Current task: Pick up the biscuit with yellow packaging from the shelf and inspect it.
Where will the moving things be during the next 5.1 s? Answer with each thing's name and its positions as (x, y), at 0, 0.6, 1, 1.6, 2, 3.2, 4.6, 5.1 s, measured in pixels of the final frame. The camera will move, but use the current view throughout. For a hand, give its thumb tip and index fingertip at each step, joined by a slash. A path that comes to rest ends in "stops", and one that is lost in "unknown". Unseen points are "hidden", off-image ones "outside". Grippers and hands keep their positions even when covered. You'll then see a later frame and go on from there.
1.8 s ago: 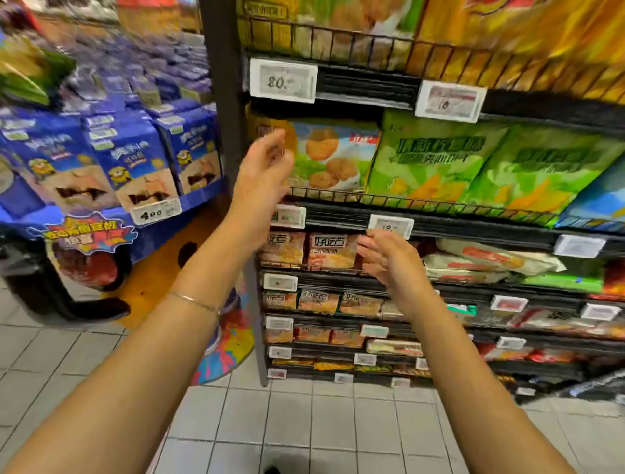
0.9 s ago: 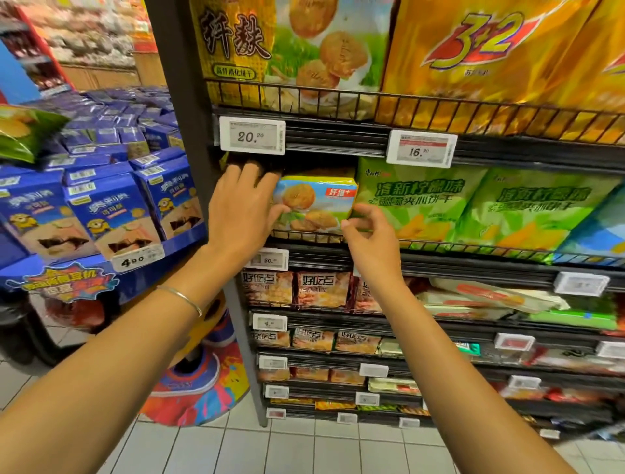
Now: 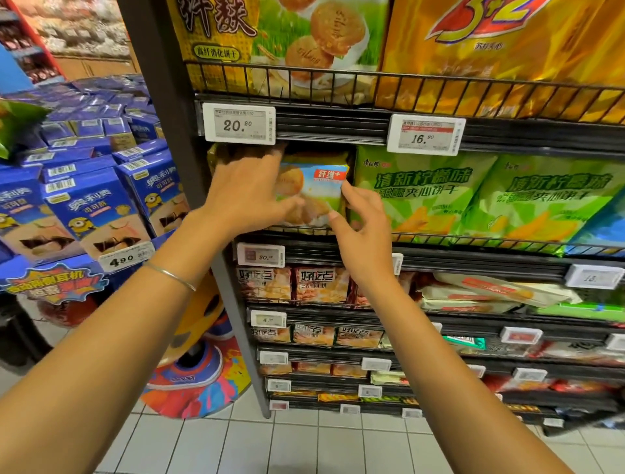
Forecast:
yellow biscuit package: (288, 186) (292, 191) (300, 183) (323, 208) (339, 267) outside (250, 471) outside
left hand: (306, 197)/(274, 159) (334, 221)/(318, 165) (340, 205)/(314, 152) (358, 234)/(292, 138) (273, 265)/(275, 245) (223, 439)/(252, 423) outside unknown
right hand: (330, 209)/(342, 180) (349, 227)/(353, 184) (318, 228)/(354, 179) (355, 241)/(392, 198) (396, 298)/(395, 272) (387, 427)/(360, 390) (343, 473)/(288, 473) outside/(288, 473)

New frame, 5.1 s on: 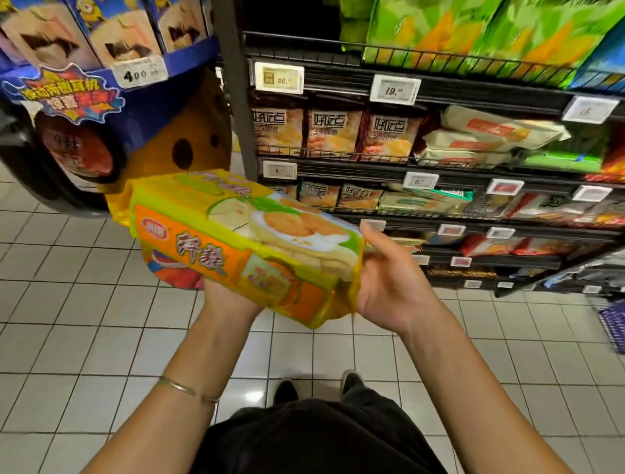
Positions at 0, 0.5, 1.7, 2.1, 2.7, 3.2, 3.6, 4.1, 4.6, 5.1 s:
yellow biscuit package: (244, 244) (246, 250) (268, 267) (287, 269) (313, 295) (315, 290) (322, 281) (307, 264) (295, 252) (332, 226)
right hand: (355, 223)/(321, 236) (342, 240)/(335, 247) (311, 296)/(317, 227) (343, 255)/(330, 248) (337, 261)/(315, 277) (338, 260)/(318, 267) (347, 234)/(323, 244) (338, 233)/(320, 250) (365, 234)/(333, 231) (380, 236)/(350, 230)

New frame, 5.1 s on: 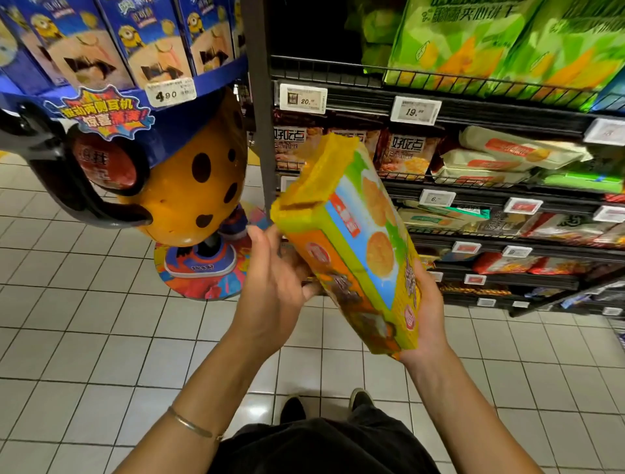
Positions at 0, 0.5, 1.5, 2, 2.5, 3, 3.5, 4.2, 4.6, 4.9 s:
yellow biscuit package: (353, 244) (356, 272) (326, 310) (345, 306) (339, 297) (331, 286) (320, 282) (320, 290) (352, 290) (351, 299)
left hand: (259, 226)/(305, 221) (308, 230)/(328, 228) (324, 266)/(338, 262) (260, 214)/(297, 245) (273, 264)/(294, 260) (241, 249)/(277, 251) (246, 294)/(262, 289) (242, 258)/(275, 260) (283, 248)/(314, 248) (284, 251)/(314, 256)
right hand: (402, 255)/(371, 248) (396, 278)/(362, 273) (368, 249)/(377, 189) (404, 230)/(394, 240) (429, 238)/(380, 260) (401, 263)/(374, 264) (408, 245)/(384, 243) (405, 262)/(407, 273) (400, 273)/(379, 280) (392, 284)/(374, 300)

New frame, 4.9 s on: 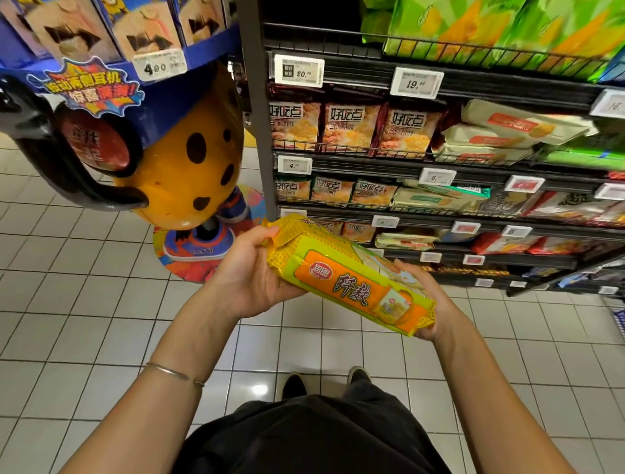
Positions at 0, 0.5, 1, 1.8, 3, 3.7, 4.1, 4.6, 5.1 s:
yellow biscuit package: (350, 277) (346, 274) (354, 276) (346, 277) (332, 267) (304, 257) (298, 249) (318, 277) (324, 280)
left hand: (281, 229)/(311, 234) (274, 239)/(293, 250) (273, 250)/(276, 266) (271, 260)/(282, 264) (264, 251)/(284, 265) (240, 254)/(253, 257) (232, 250)/(249, 243) (262, 286)/(269, 249) (272, 273)/(272, 252)
right hand: (391, 263)/(372, 278) (405, 248)/(381, 252) (414, 246)/(392, 247) (424, 230)/(391, 244) (398, 231)/(378, 231) (375, 245)/(371, 259) (374, 257)/(387, 270) (408, 241)/(390, 231) (407, 250)/(403, 226)

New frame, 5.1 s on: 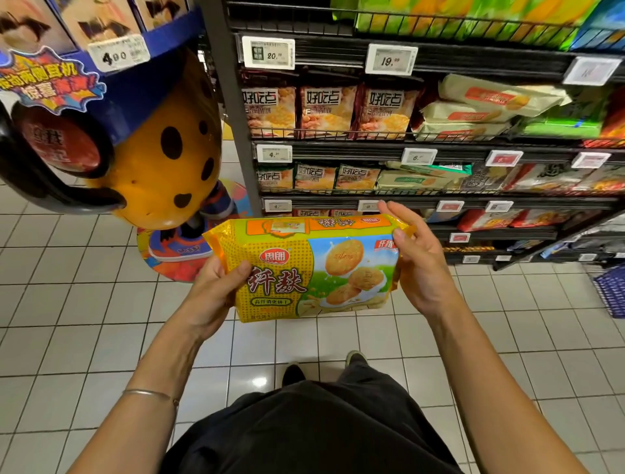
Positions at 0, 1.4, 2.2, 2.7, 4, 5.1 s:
yellow biscuit package: (311, 267) (337, 266) (335, 268) (334, 269) (290, 251) (296, 257)
left hand: (256, 264)/(256, 243) (275, 238)/(295, 239) (253, 222)/(276, 244) (255, 242)/(275, 249) (247, 278)/(284, 293) (252, 277)/(284, 299)
right hand: (392, 231)/(386, 207) (391, 249)/(354, 272) (379, 251)/(362, 279) (383, 247)/(357, 271) (370, 189)/(330, 232) (376, 188)/(350, 224)

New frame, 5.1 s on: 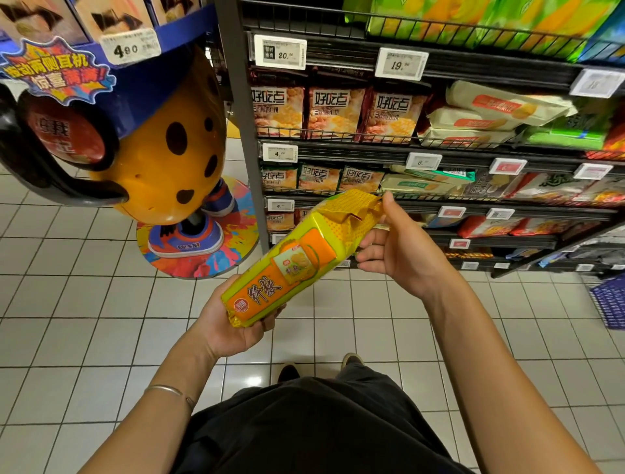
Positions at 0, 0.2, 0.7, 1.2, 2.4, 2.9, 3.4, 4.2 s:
yellow biscuit package: (301, 257) (305, 259) (312, 238) (326, 251) (320, 246) (341, 250) (350, 211) (368, 123)
left hand: (255, 275)/(287, 298) (255, 266)/(279, 286) (225, 219)/(243, 205) (258, 199)/(269, 213) (230, 209)/(265, 215) (271, 246)/(321, 282) (271, 225)/(311, 236) (285, 101)/(303, 98)
right hand: (383, 190)/(356, 226) (386, 193)/(350, 219) (386, 221)/(362, 228) (368, 252)/(350, 275) (406, 241)/(381, 220) (396, 182)/(380, 193) (406, 197)/(378, 201) (432, 104)/(400, 110)

